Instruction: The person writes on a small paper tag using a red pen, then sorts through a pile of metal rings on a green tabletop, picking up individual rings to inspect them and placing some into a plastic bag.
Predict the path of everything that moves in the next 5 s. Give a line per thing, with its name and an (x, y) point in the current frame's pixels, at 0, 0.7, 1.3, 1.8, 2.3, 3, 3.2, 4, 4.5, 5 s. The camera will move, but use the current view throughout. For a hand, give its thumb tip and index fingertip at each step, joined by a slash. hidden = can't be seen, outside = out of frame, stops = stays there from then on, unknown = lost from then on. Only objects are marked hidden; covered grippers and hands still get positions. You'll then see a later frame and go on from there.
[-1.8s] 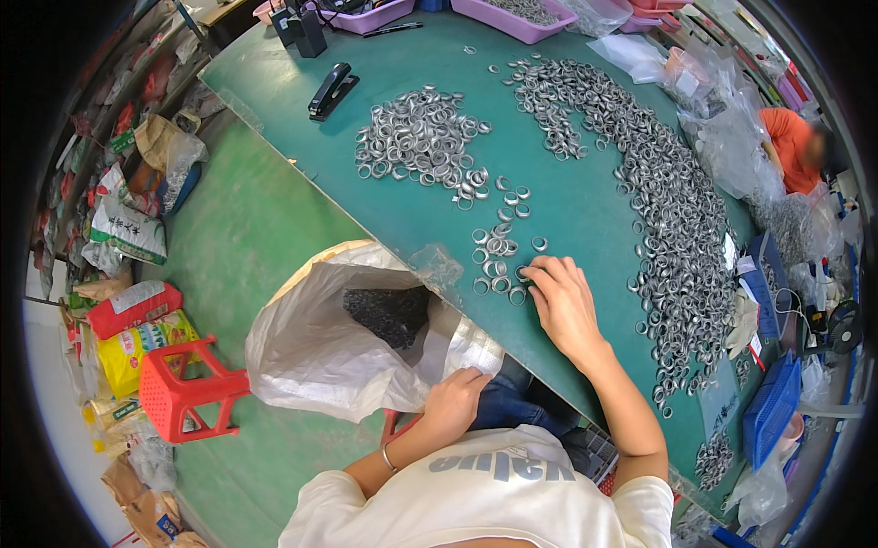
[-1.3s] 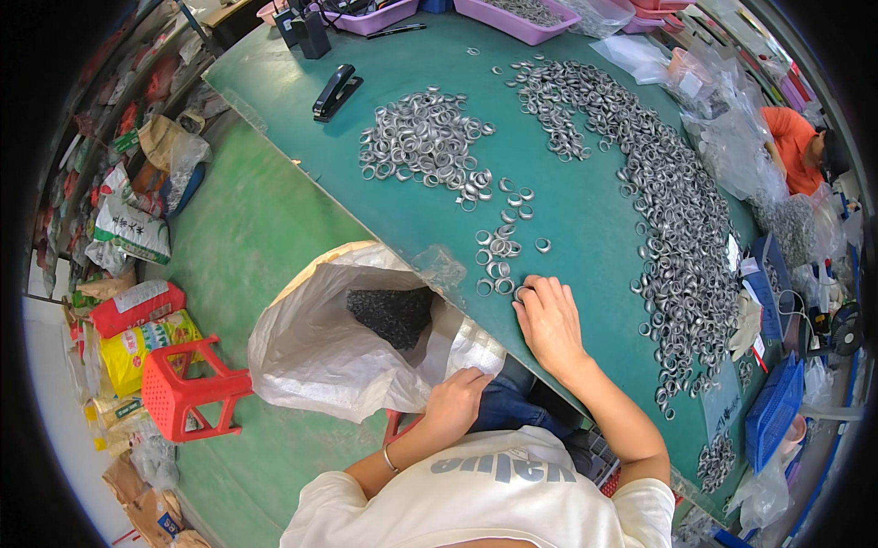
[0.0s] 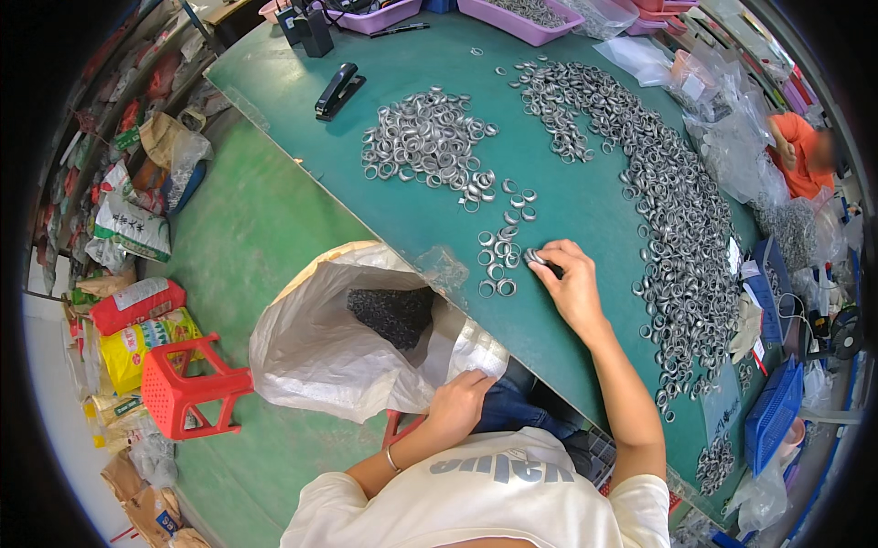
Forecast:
right hand: (534, 266)/(537, 256) (524, 284)/(529, 272) (519, 273)/(522, 262) (483, 331)/(487, 312) (500, 297)/(509, 288) (489, 300)/(494, 289) (498, 283)/(506, 276) (507, 265)/(510, 252) (515, 263)/(524, 255) (491, 266)/(498, 252)

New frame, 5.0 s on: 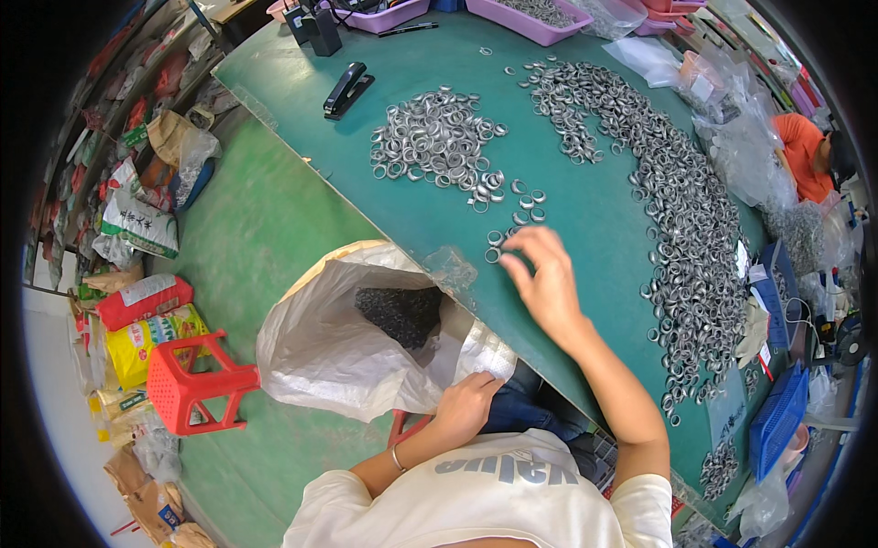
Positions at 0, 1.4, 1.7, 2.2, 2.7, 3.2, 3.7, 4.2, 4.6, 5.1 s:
silver metal ring: (492, 255) (501, 245) (447, 310) hidden hidden hidden hidden hidden hidden hidden
silver metal ring: (527, 203) (527, 203) (527, 203) (529, 207) (495, 244) hidden hidden hidden hidden hidden
handful of silver metal rings: hidden hidden hidden hidden hidden hidden hidden (463, 158) (460, 144) (476, 186)
right hand: (500, 267)/(507, 253) (496, 253)/(502, 245) (458, 307)/(463, 294) (529, 217)/(537, 213) (497, 257)/(502, 245) (543, 220)/(550, 213) (521, 221)/(528, 213) (474, 214)/(480, 187) (427, 178)/(425, 140) (468, 212)/(462, 188)

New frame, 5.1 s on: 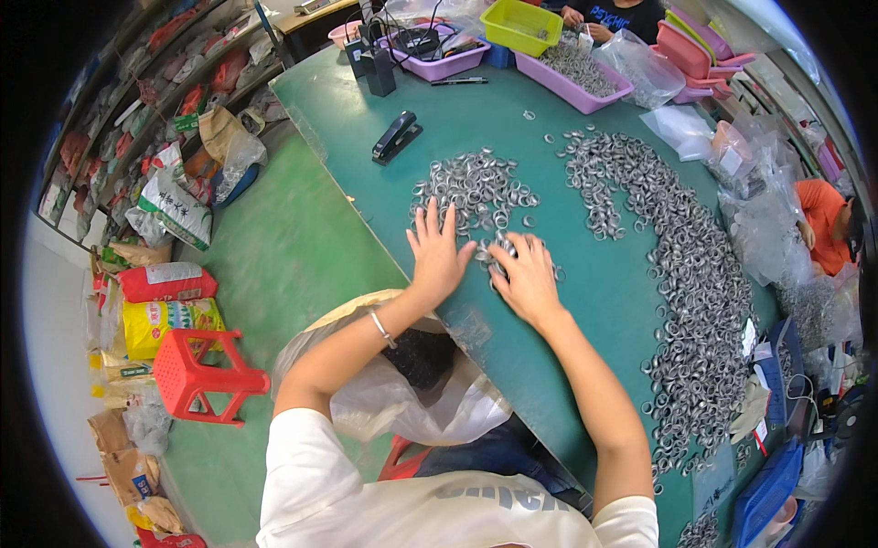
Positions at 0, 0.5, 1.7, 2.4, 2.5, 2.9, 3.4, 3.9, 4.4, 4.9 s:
handful of silver metal rings: (505, 252) (549, 306) (567, 330) stops
silver metal ring: hidden hidden (591, 323) (478, 393) (452, 386) hidden hidden hidden hidden hidden
left hand: (470, 247)/(457, 210) (522, 312)/(535, 284) (494, 450)/(500, 423) (477, 444)/(492, 432) (476, 445)/(490, 432) (478, 444)/(494, 431) (480, 442)/(495, 432) (480, 443)/(494, 432) (479, 444)/(494, 433) (496, 430)/(505, 411)
right hand: (495, 273)/(492, 251) (531, 331)/(535, 306) (588, 327)/(593, 321) (485, 399)/(482, 388) (477, 399)/(475, 384) (583, 353)/(585, 345) (568, 357)/(570, 353) (544, 379)/(544, 368) (522, 385)/(525, 375) (556, 395)/(558, 390)

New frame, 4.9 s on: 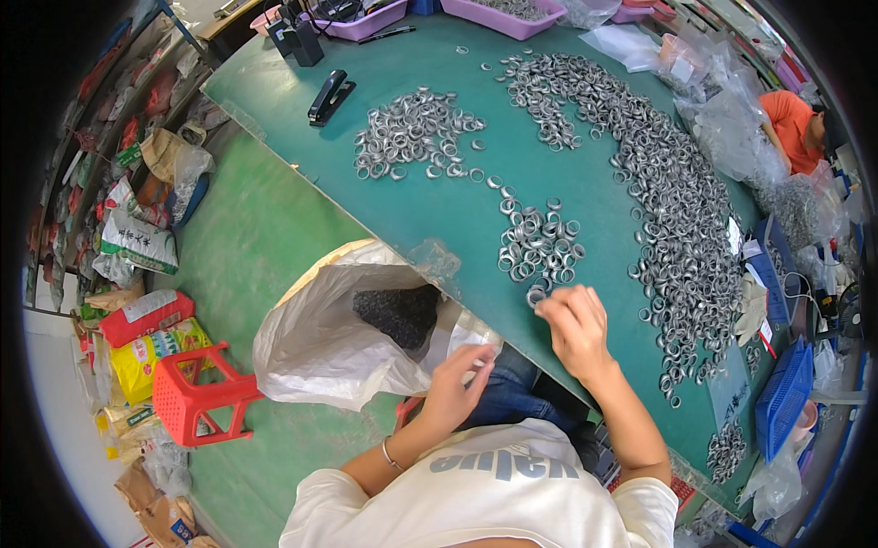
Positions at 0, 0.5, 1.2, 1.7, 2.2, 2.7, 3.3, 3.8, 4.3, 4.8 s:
silver metal ring: (536, 297) (551, 347) (573, 352) (576, 355) (562, 347) hidden hidden hidden hidden hidden
silver metal ring: hidden hidden hidden hidden hidden hidden hidden (580, 253) (585, 279) hidden
left hand: (489, 367)/(494, 344) (532, 344)/(548, 328) (554, 355)/(567, 333) (557, 355)/(573, 336) (549, 344)/(559, 328) (489, 372)/(488, 349) (468, 386)/(470, 386) stops
right hand: (542, 314)/(543, 307) (550, 364)/(551, 348) (560, 363)/(581, 344) (563, 366)/(587, 341) (570, 344)/(570, 329) (540, 300)/(542, 286) (565, 278)/(568, 268) (582, 264)/(584, 254) (585, 282)/(583, 279) (562, 276)/(564, 271)

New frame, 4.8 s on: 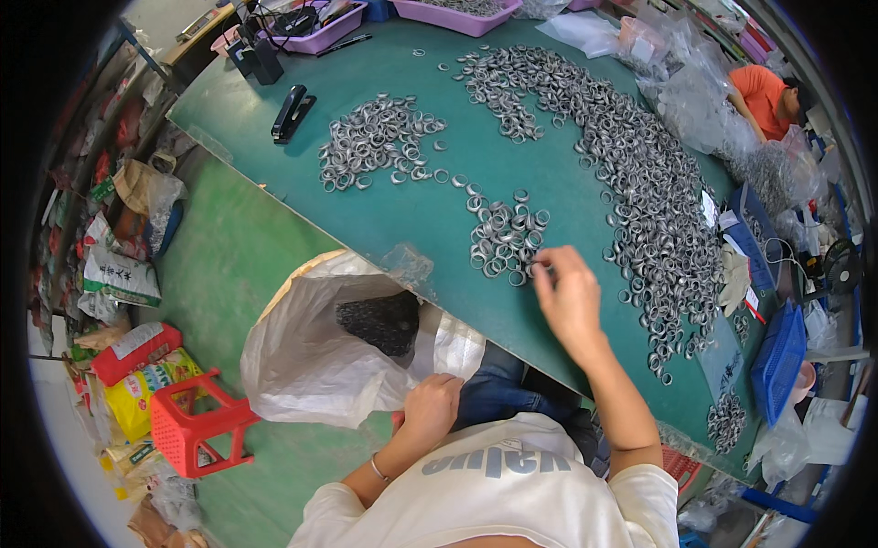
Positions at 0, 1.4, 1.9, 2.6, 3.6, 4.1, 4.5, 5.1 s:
silver metal ring: hidden hidden (548, 217) (455, 315) hidden hidden hidden hidden
silver metal ring: hidden hidden (539, 241) (539, 241) (543, 243) (552, 300) (567, 335) (574, 344)
right hand: (538, 268)/(540, 262) (548, 250)/(549, 241) (545, 222)/(554, 212) (455, 325)/(451, 304) (541, 248)/(546, 232) (555, 300)/(554, 292) (568, 344)/(574, 327) (568, 360)/(581, 342)

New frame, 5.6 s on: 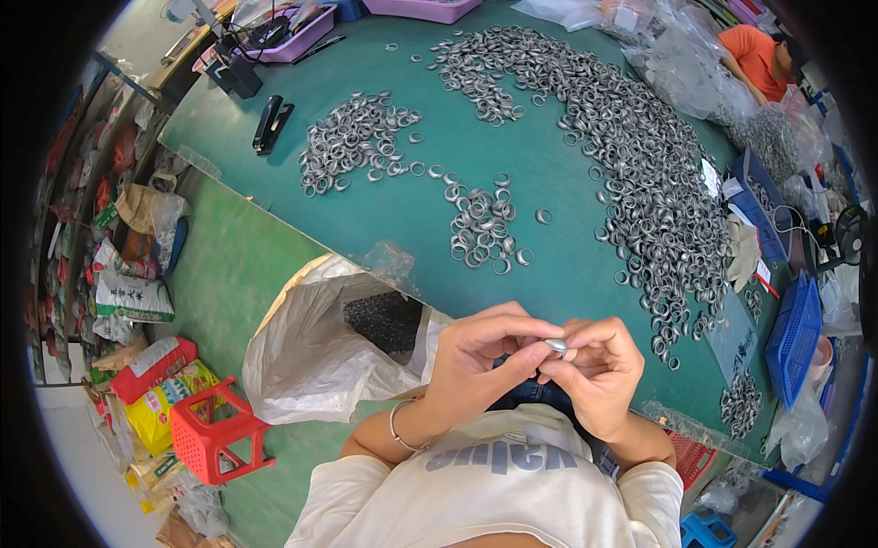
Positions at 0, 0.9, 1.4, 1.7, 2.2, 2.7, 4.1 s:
silver metal ring: (556, 347) (573, 349) (586, 347) (679, 270) (706, 203) hidden hidden
silver metal ring: hidden hidden hidden hidden hidden (527, 251) (454, 307)
left hand: (541, 352)/(557, 331) (561, 367)/(565, 334) (573, 360)/(577, 327) (554, 351)/(558, 317) (472, 348)/(475, 333) (464, 378)/(455, 358) (466, 378)/(461, 369)
right hand: (541, 365)/(564, 342) (573, 349)/(576, 335) (585, 347)/(589, 334) (686, 266)/(679, 266) (703, 211)/(698, 206) (524, 262)/(536, 254) (453, 315)/(460, 306)

